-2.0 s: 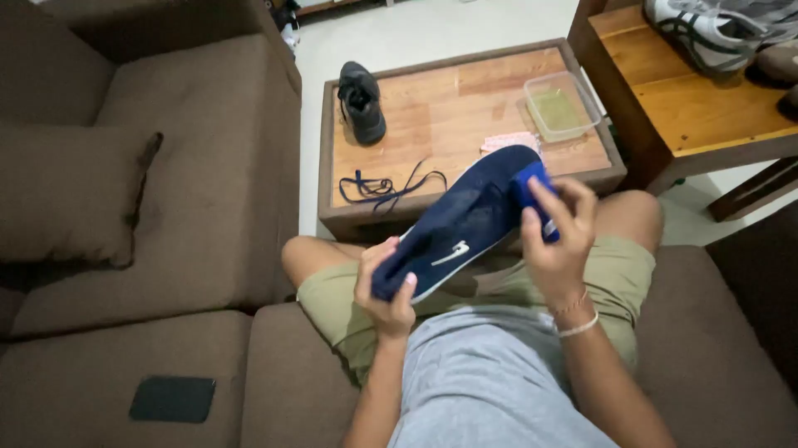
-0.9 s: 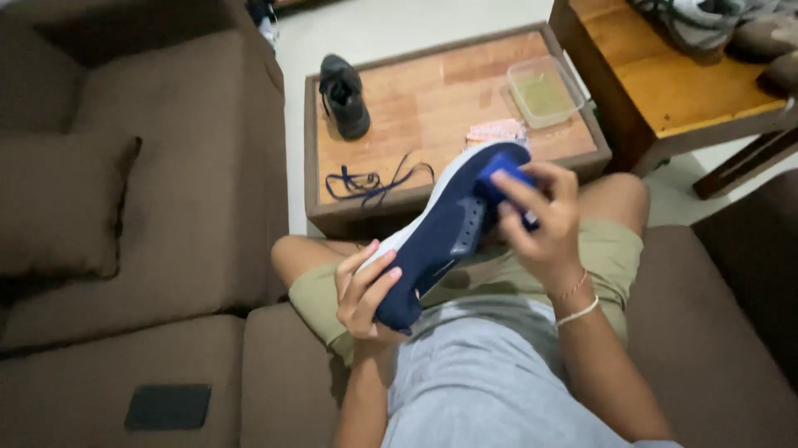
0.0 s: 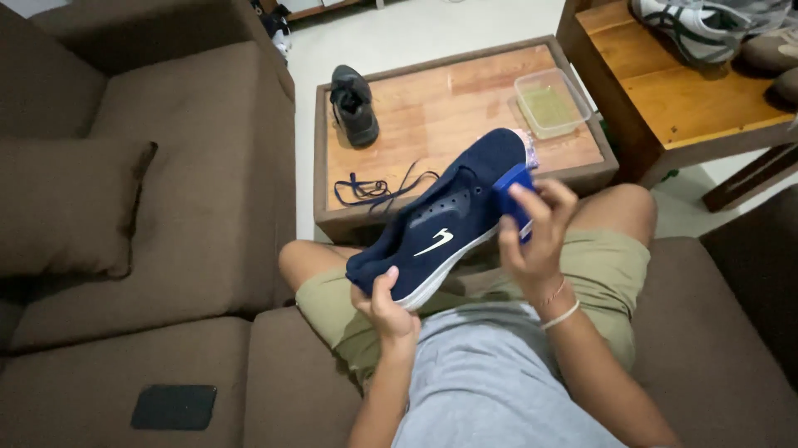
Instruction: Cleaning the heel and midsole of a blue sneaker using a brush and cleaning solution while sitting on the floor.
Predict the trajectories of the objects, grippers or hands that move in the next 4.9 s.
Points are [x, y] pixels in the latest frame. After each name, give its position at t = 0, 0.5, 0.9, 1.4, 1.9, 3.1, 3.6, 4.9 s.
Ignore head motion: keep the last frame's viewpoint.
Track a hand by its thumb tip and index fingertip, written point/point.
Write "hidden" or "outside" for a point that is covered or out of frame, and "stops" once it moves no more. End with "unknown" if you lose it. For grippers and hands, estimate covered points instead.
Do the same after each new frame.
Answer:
navy blue sneaker with white sole: [439, 224] [446, 200] [443, 203] [433, 213] [429, 214] [435, 208] [443, 209] [445, 219]
blue scrub brush: [516, 199] [451, 229] [470, 211] [453, 226] [500, 181] [473, 199] [482, 202] [511, 184]
left hand: [391, 261]/[375, 255] [391, 246]/[384, 239] [387, 242]/[380, 235] [385, 246]/[379, 237] [380, 246]/[383, 236] [397, 239]/[381, 232] [406, 245]/[393, 242] [410, 264]/[392, 243]
right hand: [503, 216]/[510, 185] [445, 249]/[429, 237] [467, 228]/[457, 209] [452, 240]/[439, 232] [492, 191]/[490, 172] [468, 211]/[463, 193] [473, 214]/[472, 195] [500, 197]/[500, 176]

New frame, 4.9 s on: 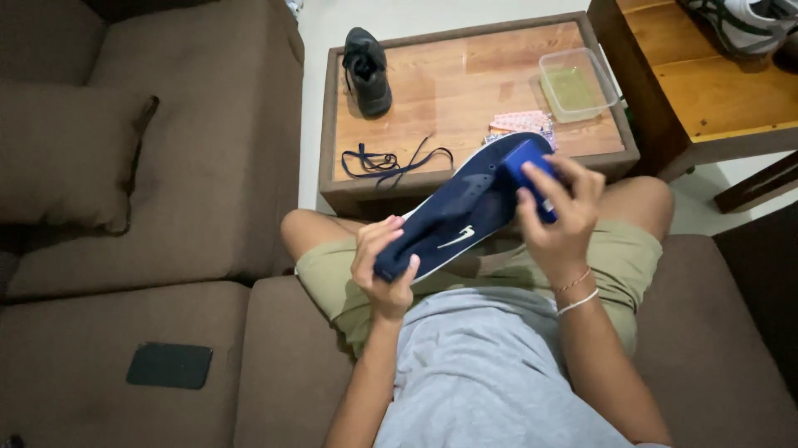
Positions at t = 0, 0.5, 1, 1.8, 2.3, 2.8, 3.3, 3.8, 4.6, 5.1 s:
navy blue sneaker with white sole: [461, 209] [464, 223] [468, 220] [466, 190] [457, 193] [454, 186] [465, 171] [466, 155] [475, 159] [474, 160]
blue scrub brush: [534, 177] [548, 168] [545, 198] [474, 225] [500, 205] [537, 185] [485, 227] [482, 239] [497, 227] [517, 177]
left hand: [422, 253]/[405, 231] [443, 274]/[429, 250] [428, 268]/[412, 242] [414, 232]/[399, 222] [400, 228]/[388, 225] [393, 224]/[395, 215] [411, 222]/[393, 207] [425, 223]/[420, 225] [434, 225]/[432, 226] [439, 214]/[436, 217]
right hand: [520, 189]/[522, 167] [536, 181]/[536, 154] [525, 208]/[538, 183] [466, 250]/[457, 224] [490, 222]/[488, 193] [517, 202]/[530, 172] [474, 246]/[465, 221] [479, 259]/[462, 246] [488, 245]/[474, 232] [509, 196]/[499, 168]

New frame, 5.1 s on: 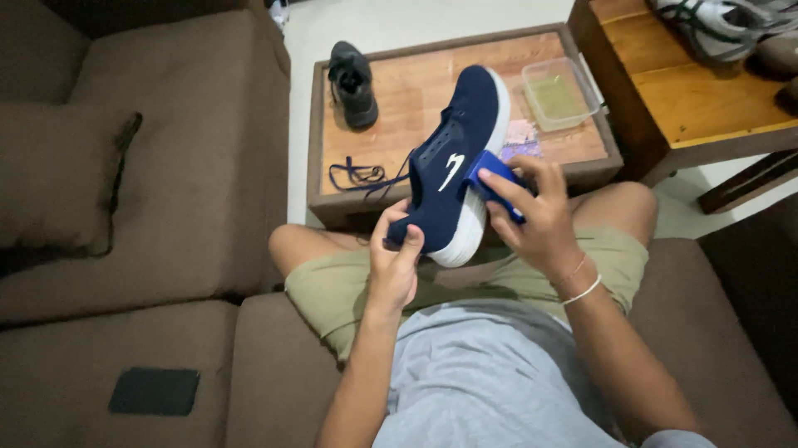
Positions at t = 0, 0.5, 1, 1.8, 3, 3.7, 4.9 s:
navy blue sneaker with white sole: [455, 167] [458, 101] [452, 47] [480, 48] [480, 138] [477, 130] [472, 117]
blue scrub brush: [497, 183] [587, 59] outside [490, 122] [566, 94] [562, 61] [546, 86]
left hand: [422, 223]/[419, 225] [443, 111]/[430, 137] [444, 52]/[434, 85] [439, 66]/[431, 100] [428, 131]/[421, 138] [455, 169]/[432, 155] [459, 175]/[417, 127]
right hand: [490, 202]/[479, 174] [578, 75]/[583, 43] [593, 7]/outside [486, 147]/[477, 124] [583, 90]/[570, 79] [560, 81]/[564, 49] [540, 106]/[539, 74]

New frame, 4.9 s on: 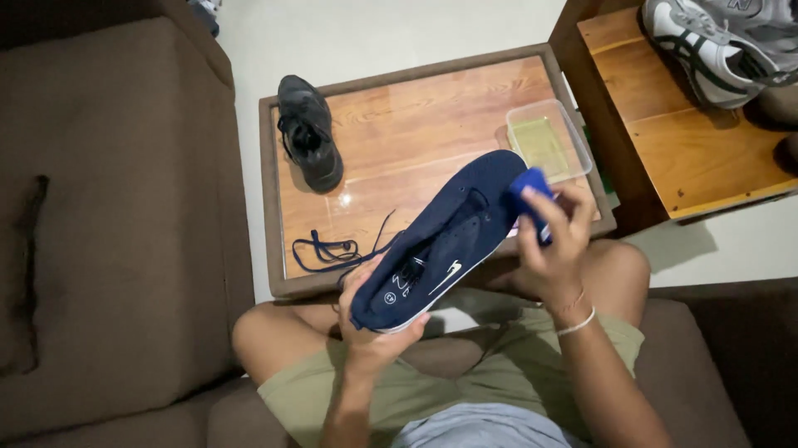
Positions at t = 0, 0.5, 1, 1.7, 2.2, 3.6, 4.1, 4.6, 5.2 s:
navy blue sneaker with white sole: [439, 241] [454, 256] [453, 271] [442, 267] [439, 256] [408, 226] [408, 223] [421, 231] [409, 215]
blue scrub brush: [534, 202] [522, 212] [506, 196] [491, 192] [505, 175] [443, 238] [453, 240] [468, 199] [469, 266]
left hand: [425, 315]/[369, 268] [409, 291]/[418, 313] [420, 299]/[439, 317] [410, 296]/[424, 312] [401, 299]/[417, 309] [401, 293]/[359, 269] [399, 295]/[362, 263] [411, 290]/[383, 269] [424, 249]/[411, 269]
right hand: [524, 221]/[525, 190] [526, 245]/[503, 218] [509, 230]/[485, 199] [490, 226]/[468, 196] [503, 196]/[490, 169] [435, 260]/[432, 241] [446, 251]/[437, 242] [468, 214]/[470, 188] [464, 289]/[451, 270]

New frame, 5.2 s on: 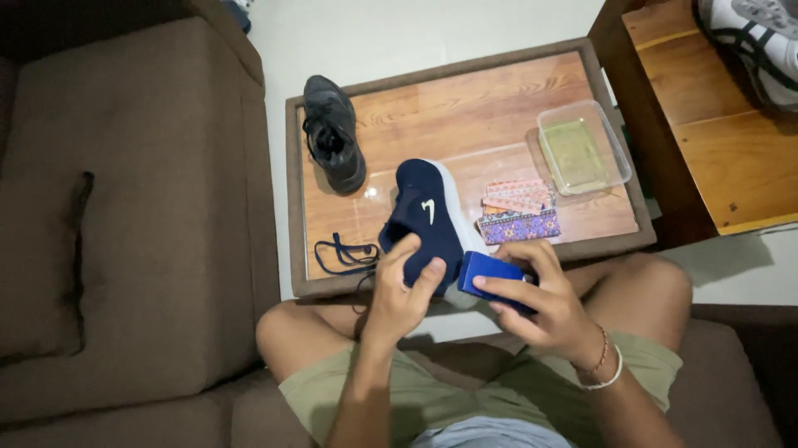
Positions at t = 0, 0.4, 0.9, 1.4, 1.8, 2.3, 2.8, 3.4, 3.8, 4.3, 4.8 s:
navy blue sneaker with white sole: [430, 224] [435, 223] [444, 214] [443, 188] [425, 184] [396, 179] [402, 189] [408, 196] [427, 212] [425, 231] [429, 243]
blue scrub brush: [493, 279] [487, 261] [495, 244] [493, 216] [486, 204] [491, 202] [521, 196] [602, 125] [581, 131] [453, 244] [491, 205]
left hand: [445, 261]/[431, 280] [447, 256]/[436, 255] [417, 214]/[433, 201] [404, 200]/[427, 179] [384, 169]/[401, 159] [324, 169]/[354, 153] [318, 181]/[348, 173] [330, 169]/[356, 170] [335, 199]/[365, 183] [389, 247]/[382, 262] [398, 246]/[383, 278]
right hand: [487, 303]/[474, 283] [486, 282]/[465, 266] [482, 262]/[473, 233] [471, 232]/[488, 206] [463, 220]/[468, 185] [474, 214]/[478, 180] [502, 206]/[521, 177] [581, 134]/[603, 107] [563, 143]/[578, 117] [456, 277]/[437, 245] [486, 222]/[480, 192]

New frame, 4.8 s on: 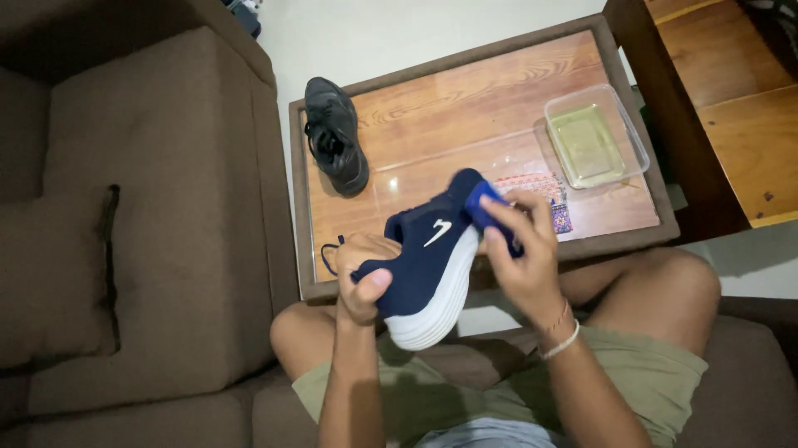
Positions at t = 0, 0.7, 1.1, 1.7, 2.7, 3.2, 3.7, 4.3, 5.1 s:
navy blue sneaker with white sole: [426, 259] [443, 246] [462, 240] [457, 240] [450, 240] [451, 239] [461, 236] [454, 234] [439, 236]
blue scrub brush: [494, 214] [543, 204] [566, 196] [568, 194] [518, 223] [506, 234] [504, 234] [497, 245] [636, 119]
left hand: [392, 264]/[383, 293] [378, 232]/[391, 240] [390, 227]/[384, 225] [449, 299]/[380, 243] [437, 307]/[371, 253] [442, 309]/[372, 255] [463, 315]/[385, 257] [440, 313]/[371, 259] [428, 304]/[360, 260]
right hand: [489, 231]/[481, 202] [560, 199]/[547, 183] [585, 190]/[590, 171] [567, 199]/[581, 168] [508, 242]/[510, 214] [501, 260]/[487, 229] [491, 255]/[481, 232] [494, 265]/[477, 245] [631, 133]/[643, 95]

